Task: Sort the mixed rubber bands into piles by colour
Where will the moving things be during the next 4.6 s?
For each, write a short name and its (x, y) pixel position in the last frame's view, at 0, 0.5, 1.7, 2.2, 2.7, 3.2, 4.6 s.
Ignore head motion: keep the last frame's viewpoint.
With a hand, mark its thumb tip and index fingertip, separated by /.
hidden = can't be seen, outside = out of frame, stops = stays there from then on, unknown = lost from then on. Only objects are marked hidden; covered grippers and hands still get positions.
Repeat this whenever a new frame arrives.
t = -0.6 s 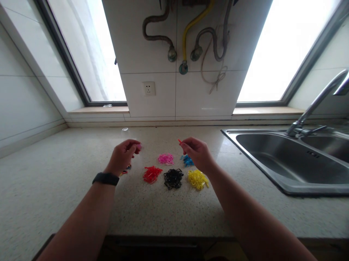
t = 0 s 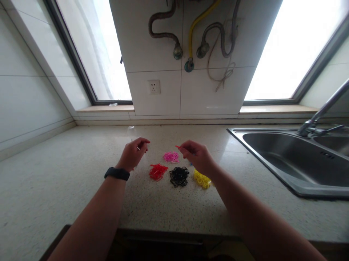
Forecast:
red rubber band: (178, 147) (152, 166) hidden hidden hidden hidden hidden
left hand: (147, 145)/(150, 143) (147, 144)/(150, 143) (137, 142)/(140, 139) (133, 141)/(136, 138) (131, 138)/(135, 135) (130, 154)/(131, 154) (140, 147)/(140, 148)
right hand: (180, 150)/(180, 152) (157, 167)/(158, 167) unknown

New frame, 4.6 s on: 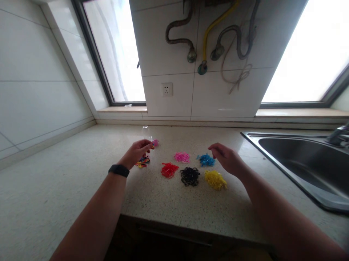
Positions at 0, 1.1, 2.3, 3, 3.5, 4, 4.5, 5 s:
red rubber band: hidden (191, 144) (195, 147) (199, 144) (200, 144) (201, 144) (189, 154) (175, 170)
blue rubber band: hidden (191, 141) (194, 144) (193, 144) (191, 143) (190, 142) (186, 138) (184, 138)
left hand: (153, 146)/(153, 147) (190, 142)/(187, 142) (193, 146)/(189, 146) (192, 147)/(187, 143) (190, 145)/(186, 138) (189, 144)/(186, 139) (185, 140)/(181, 135) (183, 140)/(179, 135)
right hand: (213, 151)/(209, 151) (193, 148)/(193, 147) (197, 149)/(198, 151) (203, 146)/(205, 147) (205, 145)/(207, 146) (204, 145)/(206, 147) (191, 156)/(192, 156) (179, 171)/(178, 170)

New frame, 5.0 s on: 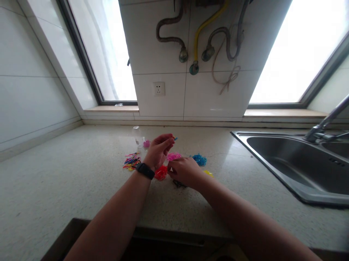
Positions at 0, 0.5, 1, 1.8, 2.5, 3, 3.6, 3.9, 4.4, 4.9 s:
blue rubber band: (176, 138) (179, 142) (181, 144) (183, 147) (181, 143) (179, 142) (195, 158) (193, 160) hidden hidden
yellow rubber band: hidden hidden (184, 147) (198, 138) (198, 140) (197, 141) (202, 138) stops
left hand: (174, 140)/(170, 136) (177, 143)/(174, 138) (183, 149)/(182, 144) (183, 150)/(180, 143) (179, 144)/(176, 139) (176, 145)/(174, 139) (193, 160)/(195, 161) (191, 161)/(191, 160) (187, 156)/(189, 155) (188, 160)/(193, 157)
right hand: (171, 171)/(169, 170) (181, 153)/(180, 153) (185, 148)/(185, 148) (201, 139)/(201, 141) (200, 140)/(200, 143) (199, 141)/(200, 144) (204, 138)/(204, 141) stops

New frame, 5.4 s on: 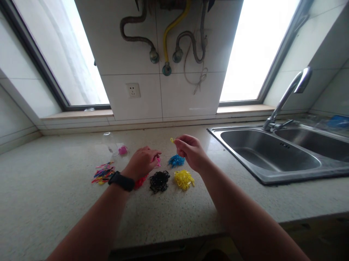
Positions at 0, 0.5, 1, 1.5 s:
yellow rubber band: (172, 140) (178, 143) (175, 148) (174, 157)
left hand: (157, 158)/(162, 153) (154, 157)/(159, 154) (152, 156)/(157, 153) (144, 151)/(149, 149)
right hand: (175, 140)/(176, 143) (178, 142)/(181, 147) (178, 148)/(180, 151) (176, 156)/(177, 158)

